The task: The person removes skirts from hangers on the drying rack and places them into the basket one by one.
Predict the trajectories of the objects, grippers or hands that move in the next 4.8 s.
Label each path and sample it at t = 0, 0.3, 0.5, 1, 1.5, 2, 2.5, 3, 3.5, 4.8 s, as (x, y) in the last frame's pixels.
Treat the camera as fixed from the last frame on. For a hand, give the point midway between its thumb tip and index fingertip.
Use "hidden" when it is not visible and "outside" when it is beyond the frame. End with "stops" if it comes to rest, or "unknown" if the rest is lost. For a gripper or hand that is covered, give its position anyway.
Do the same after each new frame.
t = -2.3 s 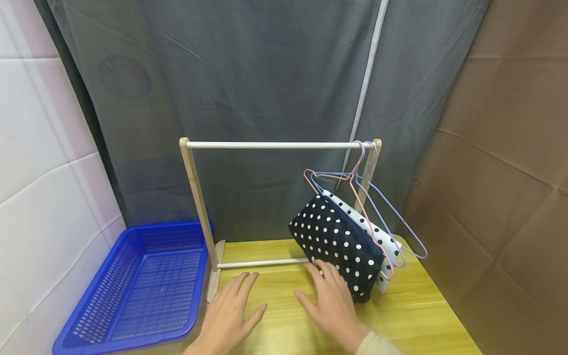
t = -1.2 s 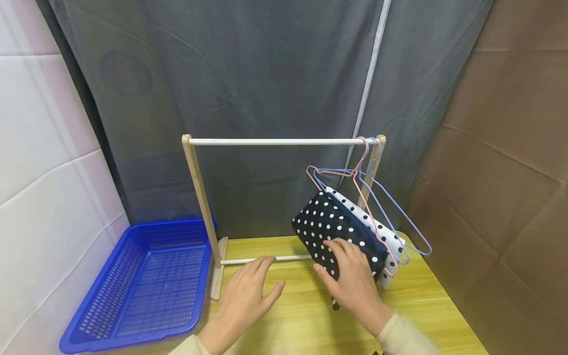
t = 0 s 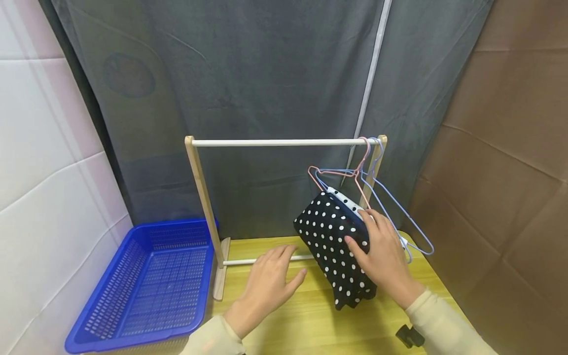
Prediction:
pink wire hanger: (357, 181) (357, 181) (357, 181) (356, 181) (356, 181) (355, 181) (348, 180) (346, 180) (341, 180) (329, 182)
left hand: (289, 255) (293, 254) (294, 254) (298, 256) (302, 256) (304, 257) (302, 256) (303, 256) (301, 254) (290, 251)
right hand: (339, 223) (345, 217) (348, 215) (347, 213) (350, 210) (351, 210) (347, 209) (344, 208) (340, 210) (329, 211)

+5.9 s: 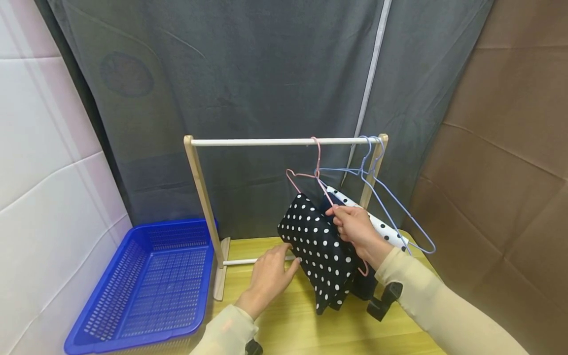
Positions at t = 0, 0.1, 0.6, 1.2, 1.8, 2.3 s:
black polka-dot skirt: (318, 249) (317, 250) (312, 249) (308, 249) (305, 249) (301, 248)
pink wire hanger: (318, 181) (317, 182) (311, 182) (303, 182) (300, 182) (296, 183)
left hand: (283, 250) (282, 249) (277, 246) (271, 243) (270, 254) (270, 268)
right hand: (317, 211) (316, 210) (311, 210) (308, 208) stops

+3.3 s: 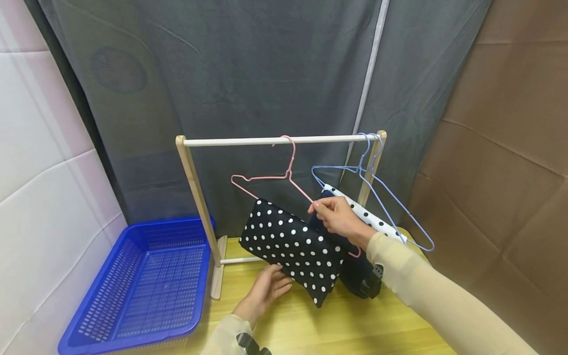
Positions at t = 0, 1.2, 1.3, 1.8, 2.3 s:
black polka-dot skirt: (293, 247) (285, 251) (285, 250) (284, 252) (281, 256)

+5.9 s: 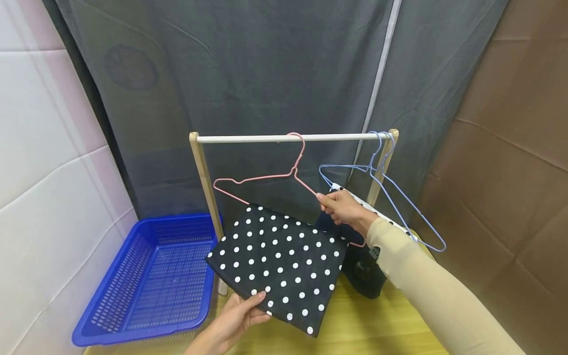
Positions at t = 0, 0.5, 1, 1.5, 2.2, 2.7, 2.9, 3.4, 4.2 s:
black polka-dot skirt: (279, 265) (275, 268) (272, 270) (270, 272) (269, 273) (268, 274) (267, 274) (265, 274) (263, 275)
left hand: (256, 291) (251, 293) (247, 296) (243, 299) (236, 303) (233, 303) (231, 304) (225, 306) (217, 308)

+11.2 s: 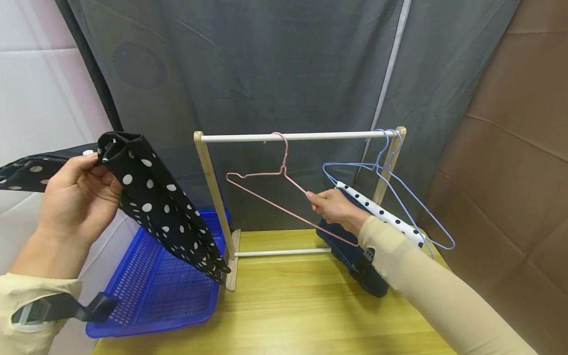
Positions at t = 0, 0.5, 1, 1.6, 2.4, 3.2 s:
black polka-dot skirt: hidden hidden hidden (148, 195) (164, 194) (167, 213)

